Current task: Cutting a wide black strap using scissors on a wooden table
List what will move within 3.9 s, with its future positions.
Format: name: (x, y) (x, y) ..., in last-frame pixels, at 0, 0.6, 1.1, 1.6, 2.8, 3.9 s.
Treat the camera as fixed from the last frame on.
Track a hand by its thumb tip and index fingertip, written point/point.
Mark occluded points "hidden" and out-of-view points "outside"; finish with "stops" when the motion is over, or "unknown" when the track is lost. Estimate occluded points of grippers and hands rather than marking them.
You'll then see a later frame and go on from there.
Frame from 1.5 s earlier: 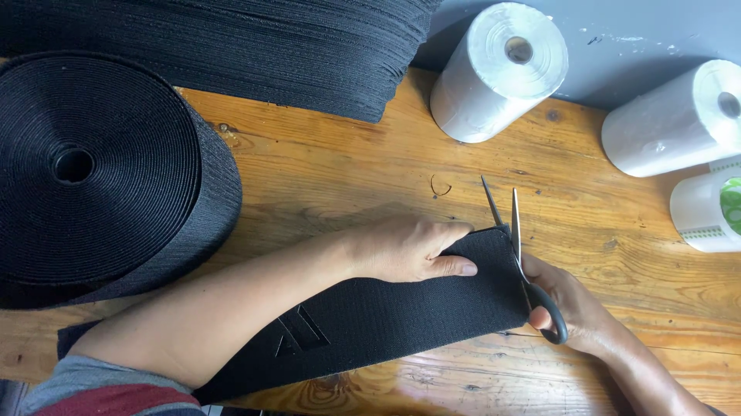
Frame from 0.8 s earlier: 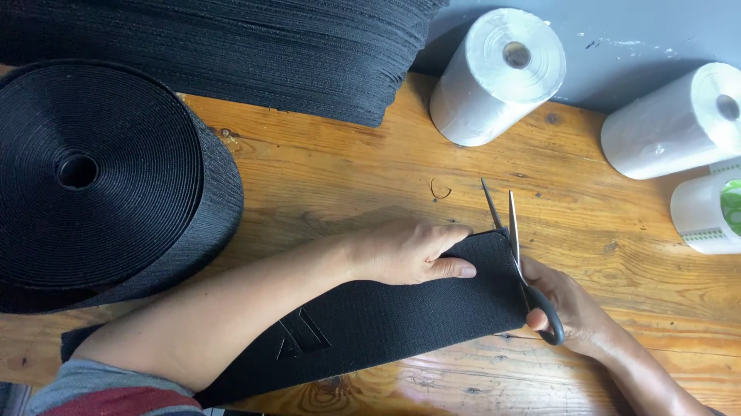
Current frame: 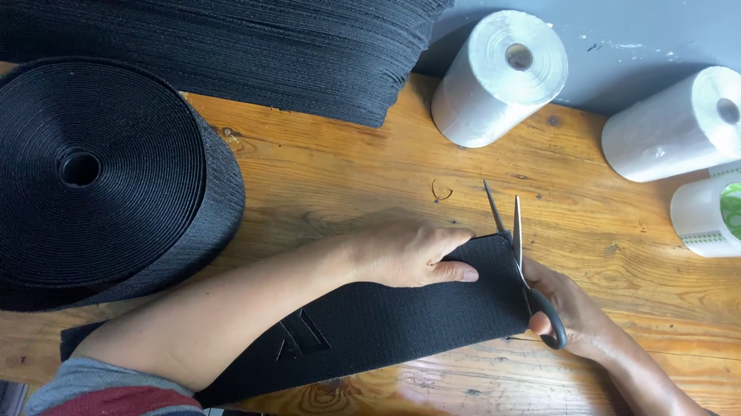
right hand: (544, 320)/(490, 282) (545, 318)/(485, 277) (546, 319)/(486, 270) stops

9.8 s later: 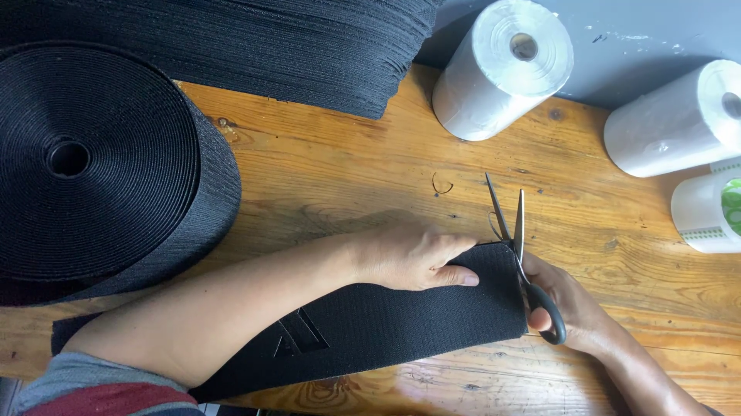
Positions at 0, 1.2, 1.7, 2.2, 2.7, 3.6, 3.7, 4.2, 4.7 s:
black-handled scissors: (521, 272) (519, 269) (524, 252) (565, 232) (540, 234) (518, 233) (516, 234) (545, 233) (530, 235)
wide black strap with logo: (339, 329) (339, 329) (337, 336) (348, 307) (362, 292) (372, 283) (372, 284) (368, 287) (366, 286)
left hand: (471, 283)/(452, 258) (472, 281)/(451, 259) (474, 297)/(452, 272) (471, 259)/(450, 237) (460, 226)/(467, 184) (460, 230)/(456, 205) (462, 231)/(458, 206) (460, 228)/(462, 195) (460, 230)/(457, 201)
right hand: (547, 316)/(487, 268) (543, 314)/(488, 264) (538, 294)/(516, 280) (552, 264)/(537, 249) (534, 267)/(529, 262) (502, 265)/(504, 263) (501, 265)/(500, 260) (545, 265)/(533, 273) (523, 262)/(521, 280)

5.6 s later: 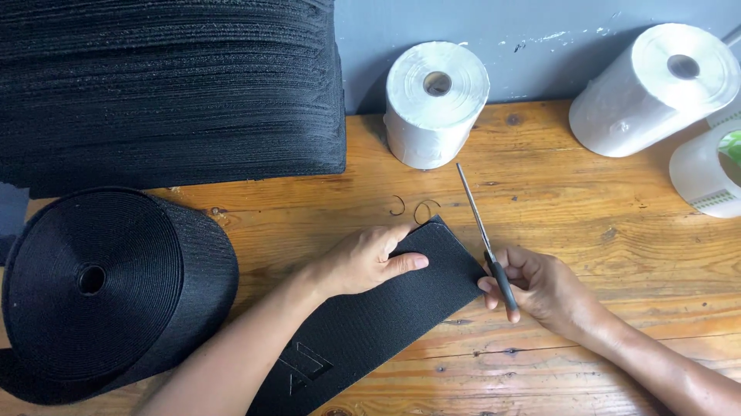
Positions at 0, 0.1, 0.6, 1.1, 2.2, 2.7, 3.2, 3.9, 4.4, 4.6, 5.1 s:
black-handled scissors: (490, 253) (490, 254) (522, 231) (512, 272) (509, 287) stops
wide black strap with logo: (350, 330) (350, 331) (349, 330) (346, 323) (338, 315) stops
left hand: (420, 262)/(420, 239) (425, 259)/(418, 248) (424, 260)/(421, 244) (417, 253)/(417, 240) (405, 239)/(418, 223) (406, 239)/(418, 222) stops
right hand: (481, 286)/(486, 284) (481, 285)/(486, 285) (515, 266)/(527, 282) (519, 306)/(517, 313) (521, 322)/(517, 331) (522, 325)/(519, 334) (516, 329)/(518, 333) (528, 321)/(518, 331) (524, 322)/(520, 332) (522, 321)/(515, 328) (524, 316)/(518, 331)

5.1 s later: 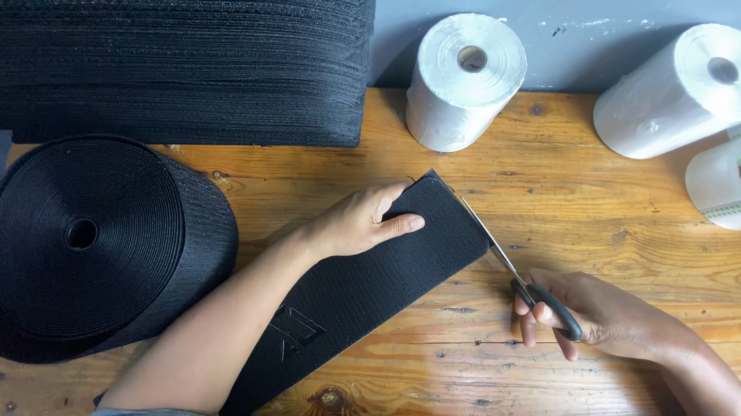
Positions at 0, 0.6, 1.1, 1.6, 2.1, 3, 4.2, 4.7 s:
right hand: (536, 308)/(523, 323) (537, 309)/(525, 321) (536, 318)/(531, 322) (532, 305)/(521, 317) (524, 306)/(525, 318) (518, 304)/(517, 316) (519, 307)/(525, 316) (530, 308)/(528, 313)

